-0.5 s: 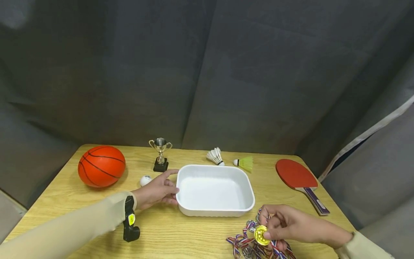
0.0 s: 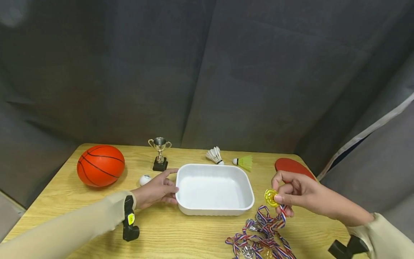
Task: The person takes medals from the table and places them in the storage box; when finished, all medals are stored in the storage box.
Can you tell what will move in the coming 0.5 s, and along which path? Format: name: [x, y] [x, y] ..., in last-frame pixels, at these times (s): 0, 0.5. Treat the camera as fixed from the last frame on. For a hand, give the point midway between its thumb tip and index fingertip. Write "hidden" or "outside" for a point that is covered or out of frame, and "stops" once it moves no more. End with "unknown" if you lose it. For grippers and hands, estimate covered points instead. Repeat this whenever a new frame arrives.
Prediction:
gold medal with striped ribbon: [272, 198] [269, 158]
right hand: [280, 195] [279, 161]

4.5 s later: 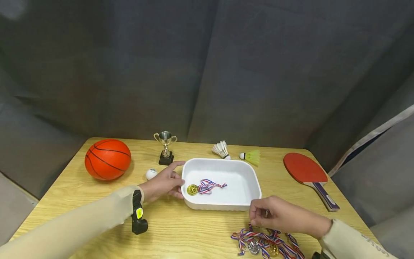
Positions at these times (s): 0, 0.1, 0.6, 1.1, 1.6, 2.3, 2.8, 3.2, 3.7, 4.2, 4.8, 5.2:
silver medal with striped ribbon: [254, 247] [254, 247] [251, 242] [248, 237] [248, 237] [245, 235] [246, 235] [248, 234] [252, 220] [266, 188] [269, 131] [253, 109]
right hand: [256, 220] [259, 229] [257, 243] [252, 238] [252, 235] [248, 235] [249, 233] [254, 235] [261, 219] [273, 190] [275, 133] [258, 113]

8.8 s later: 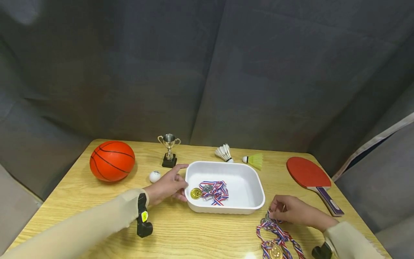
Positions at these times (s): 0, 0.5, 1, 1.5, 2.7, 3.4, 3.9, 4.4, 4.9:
silver medal with striped ribbon: [270, 218] [272, 219] [277, 211] [281, 198] [233, 175] [219, 188] stops
right hand: [275, 211] [276, 215] [281, 207] [286, 195] [240, 172] [228, 185] [227, 186] [228, 184] [246, 173]

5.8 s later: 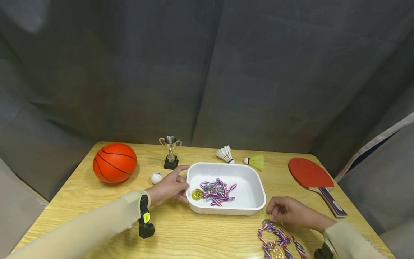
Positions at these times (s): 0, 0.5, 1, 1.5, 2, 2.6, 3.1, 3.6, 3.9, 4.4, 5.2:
silver medal with striped ribbon: [268, 225] [267, 228] [267, 227] [267, 227] [268, 226] [270, 225] [276, 209] [287, 188] [296, 169] [290, 143] [269, 126]
right hand: [273, 212] [269, 221] [270, 222] [269, 224] [270, 225] [275, 221] [282, 207] [293, 185] [301, 170] [295, 145] [273, 129]

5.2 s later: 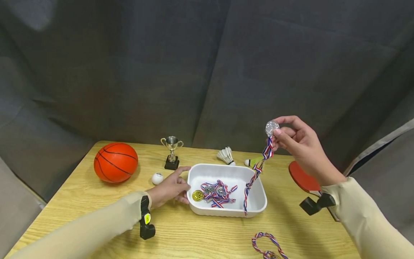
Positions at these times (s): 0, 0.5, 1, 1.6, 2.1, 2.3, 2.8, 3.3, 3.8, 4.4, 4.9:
silver medal with striped ribbon: [272, 129] [267, 124] [249, 155] [235, 183] [231, 191] stops
right hand: [276, 131] [272, 126] [255, 154] [240, 181] [236, 189] [236, 190] [239, 186] [266, 180] [286, 229] [278, 249] [279, 253]

